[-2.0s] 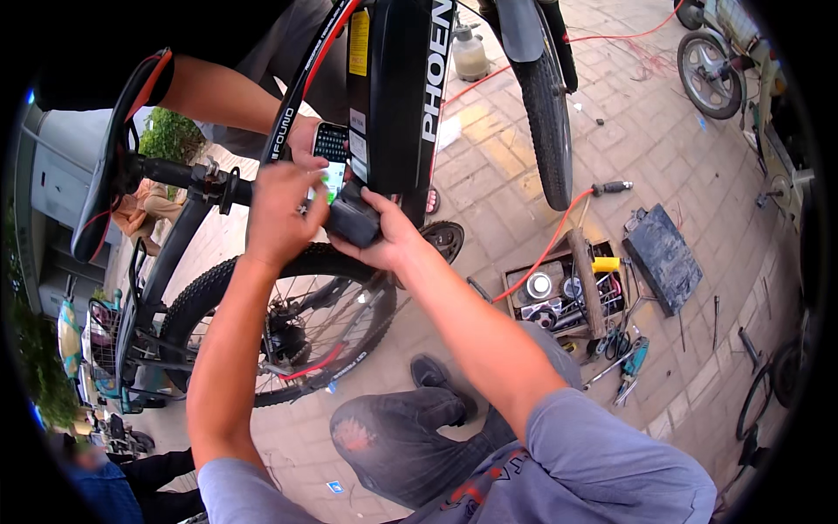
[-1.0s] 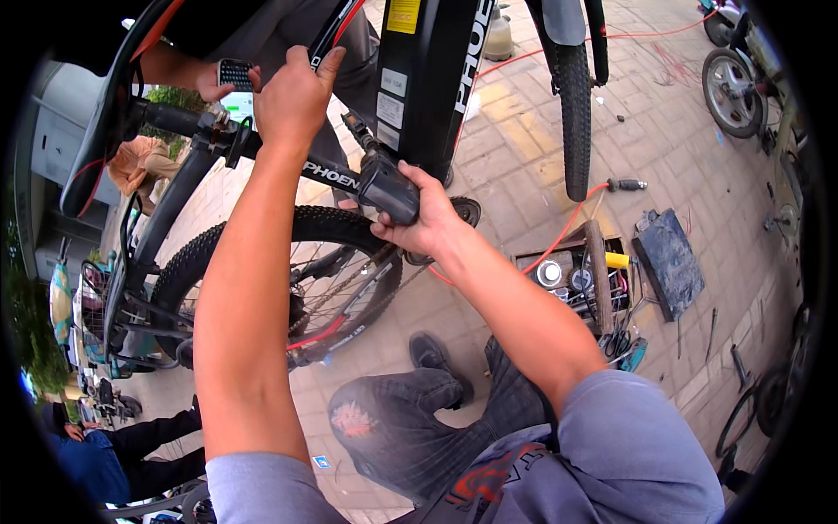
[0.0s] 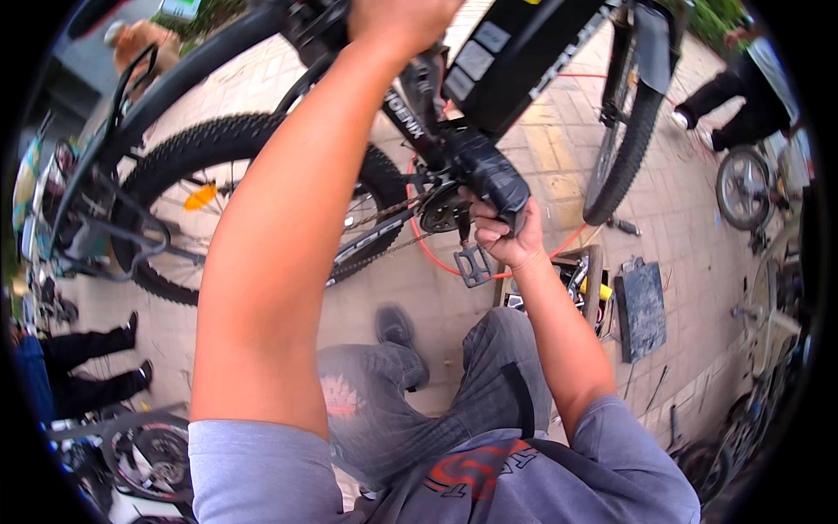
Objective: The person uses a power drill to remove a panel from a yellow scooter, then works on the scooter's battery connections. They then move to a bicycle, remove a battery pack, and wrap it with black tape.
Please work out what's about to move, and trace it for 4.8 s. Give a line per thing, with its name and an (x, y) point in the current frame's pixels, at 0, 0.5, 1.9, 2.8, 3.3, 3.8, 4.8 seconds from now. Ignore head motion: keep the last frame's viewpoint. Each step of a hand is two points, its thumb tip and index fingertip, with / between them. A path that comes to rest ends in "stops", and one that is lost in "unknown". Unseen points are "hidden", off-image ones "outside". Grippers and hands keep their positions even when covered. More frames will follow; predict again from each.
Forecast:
black plastic controller box: (491, 177) (515, 174) (416, 98) hidden hidden hidden hidden
black-handled scissors: (591, 364) (591, 364) (591, 364) (591, 364) (561, 387) (537, 403) (513, 379)
left hand: outside (389, 144)/(395, 138) (442, 4)/outside (450, 347)/(436, 298) (488, 381)/(470, 352) (495, 398)/(507, 372) (499, 406)/(512, 384)
right hand: (516, 184)/(461, 187) (531, 185)/(463, 188) (409, 92)/(427, 82) (574, 387)/(573, 386) (577, 348)/(584, 352) (534, 386)/(538, 388) (584, 368)/(573, 367)

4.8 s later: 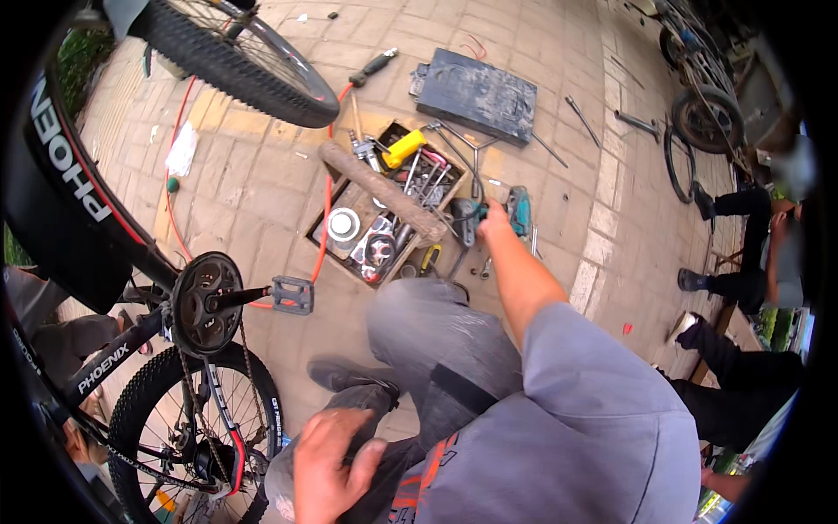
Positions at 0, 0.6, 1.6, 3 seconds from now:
teal cordless drill: (504, 212) (622, 375) hidden (64, 424)
left hand: (381, 445)/(366, 420) (410, 504)/(400, 491) outside unknown
right hand: (488, 193)/(481, 204) (610, 424)/(574, 393) unknown

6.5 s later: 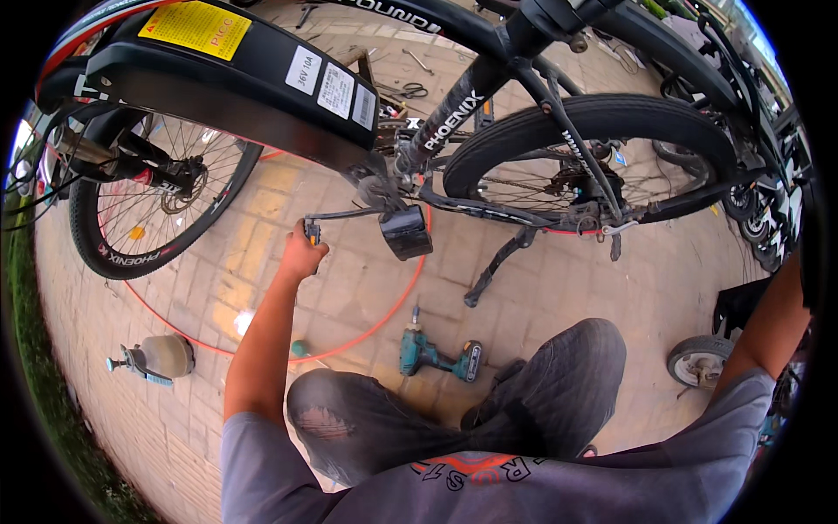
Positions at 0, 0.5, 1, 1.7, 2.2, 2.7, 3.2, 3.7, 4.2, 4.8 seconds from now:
black plastic controller box: (406, 232) (398, 234) (385, 284) (382, 290) (350, 280) (402, 273) (405, 278) (406, 278) (364, 291) (361, 290)
left hand: (323, 246)/(300, 220) (391, 233)/(373, 216) (397, 239)/(382, 227) (395, 236)/(382, 221) (368, 230)/(358, 224) (374, 239)/(384, 232) (372, 229)/(379, 239) (370, 232)/(388, 238) (332, 239)/(382, 257) (319, 230)/(380, 255)

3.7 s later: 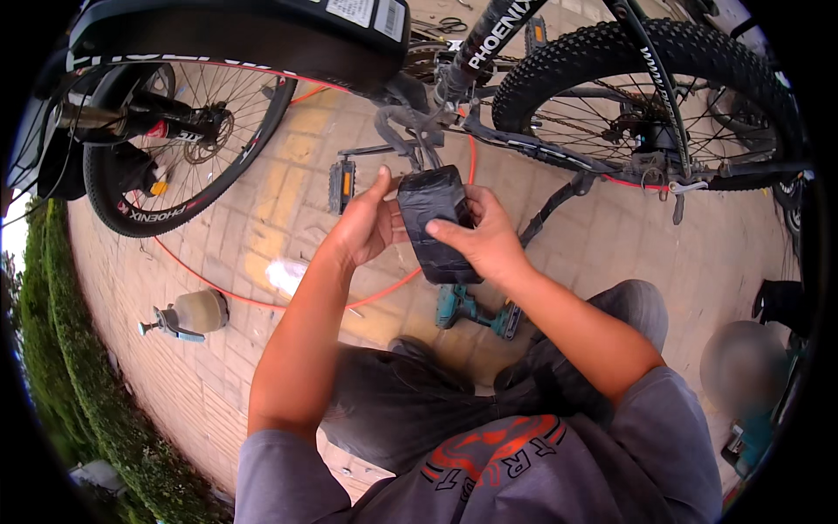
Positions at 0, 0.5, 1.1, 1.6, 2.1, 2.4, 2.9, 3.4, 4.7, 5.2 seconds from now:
black plastic controller box: (440, 225) (389, 242) (387, 240) (413, 222) (440, 204) (430, 205) (415, 206) (420, 219) (415, 229) (408, 235)
long black tape strip: hidden hidden hidden (427, 277) (466, 312) (567, 304) (627, 314) (349, 409) hidden hidden
left hand: (398, 173)/(421, 180) (353, 182)/(414, 201) (340, 172)/(411, 199) (410, 180)/(418, 184) (407, 144)/(423, 160) (407, 139)/(432, 164) (416, 156)/(413, 159) (425, 187)/(405, 157) (392, 172)/(436, 188) (386, 173)/(439, 184)
right hand: (432, 224)/(453, 192) (444, 206)/(442, 198) (426, 240)/(435, 241) (434, 292)/(458, 303) (508, 417)/(534, 409) (659, 391)/(675, 392) (768, 409)/(783, 374) (323, 217)/(385, 158) (448, 255)/(449, 248) (449, 244)/(448, 245)

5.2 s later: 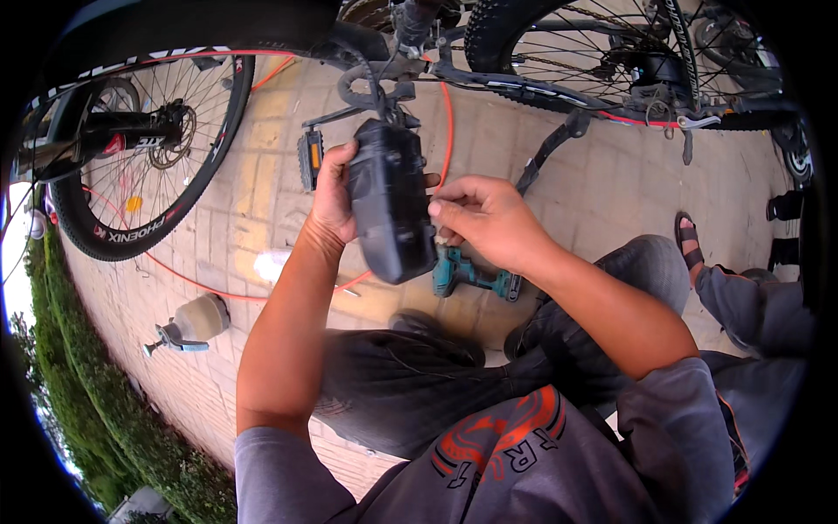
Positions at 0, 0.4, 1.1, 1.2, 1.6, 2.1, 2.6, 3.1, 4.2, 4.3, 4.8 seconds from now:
black plastic controller box: (392, 202) (411, 192) (425, 186) (427, 186) (450, 180) (438, 179) (418, 188) (389, 198) (385, 195) (403, 192) (436, 156)
black tape strip: hidden hidden hidden hidden hidden hidden hidden hidden (436, 200) (454, 193) (416, 257)
left hand: (349, 137)/(414, 140) (382, 143)/(403, 131) (409, 138)/(377, 130) (415, 135)/(374, 132) (377, 140)/(368, 135) (421, 214)/(417, 197) (414, 195)/(422, 196) (421, 208)/(443, 211) (357, 163)/(396, 167) (381, 166)/(405, 170) (447, 140)/(443, 149)
right hand: (434, 207)/(434, 208) (446, 191)/(442, 191) (471, 176)/(460, 181) (465, 173)/(456, 183) (490, 150)/(459, 165) (481, 152)/(450, 169) (465, 164)/(430, 177) (437, 204)/(416, 209) (447, 208)/(446, 210) (467, 195)/(469, 198) (433, 351)/(438, 343)

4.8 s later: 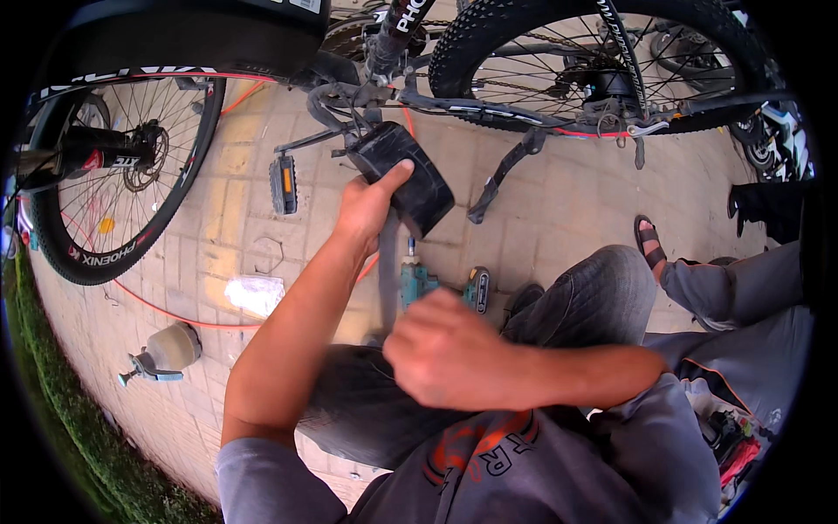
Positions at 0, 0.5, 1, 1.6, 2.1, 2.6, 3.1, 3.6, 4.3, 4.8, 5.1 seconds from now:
black plastic controller box: (402, 178) (399, 203) (354, 193) (352, 164) (352, 164) (352, 164) (354, 188) (384, 221) (397, 203) (411, 208) (414, 202)
black tape strip: (389, 272) (464, 218) (631, 198) (483, 271) (139, 111) (161, 125) stops
left hand: (412, 163)/(407, 171) (382, 159)/(402, 167) (349, 172)/(353, 179) (451, 285)/(468, 217) (148, 165)/(173, 174) (183, 174)/(169, 179) (365, 198)/(334, 166) (366, 209)/(375, 181) (377, 214)/(365, 178) (374, 203)/(367, 174) (365, 180)/(361, 164)
right hand: (413, 360)/(416, 352) (475, 263)/(479, 256) (632, 250)/(626, 241) (540, 254)/(515, 260) (122, 34)/outside (242, 38)/(304, 9) (365, 228)/(386, 193) (409, 237)/(410, 212) (407, 208)/(412, 177) (408, 201)/(403, 177) (427, 181)/(402, 205)

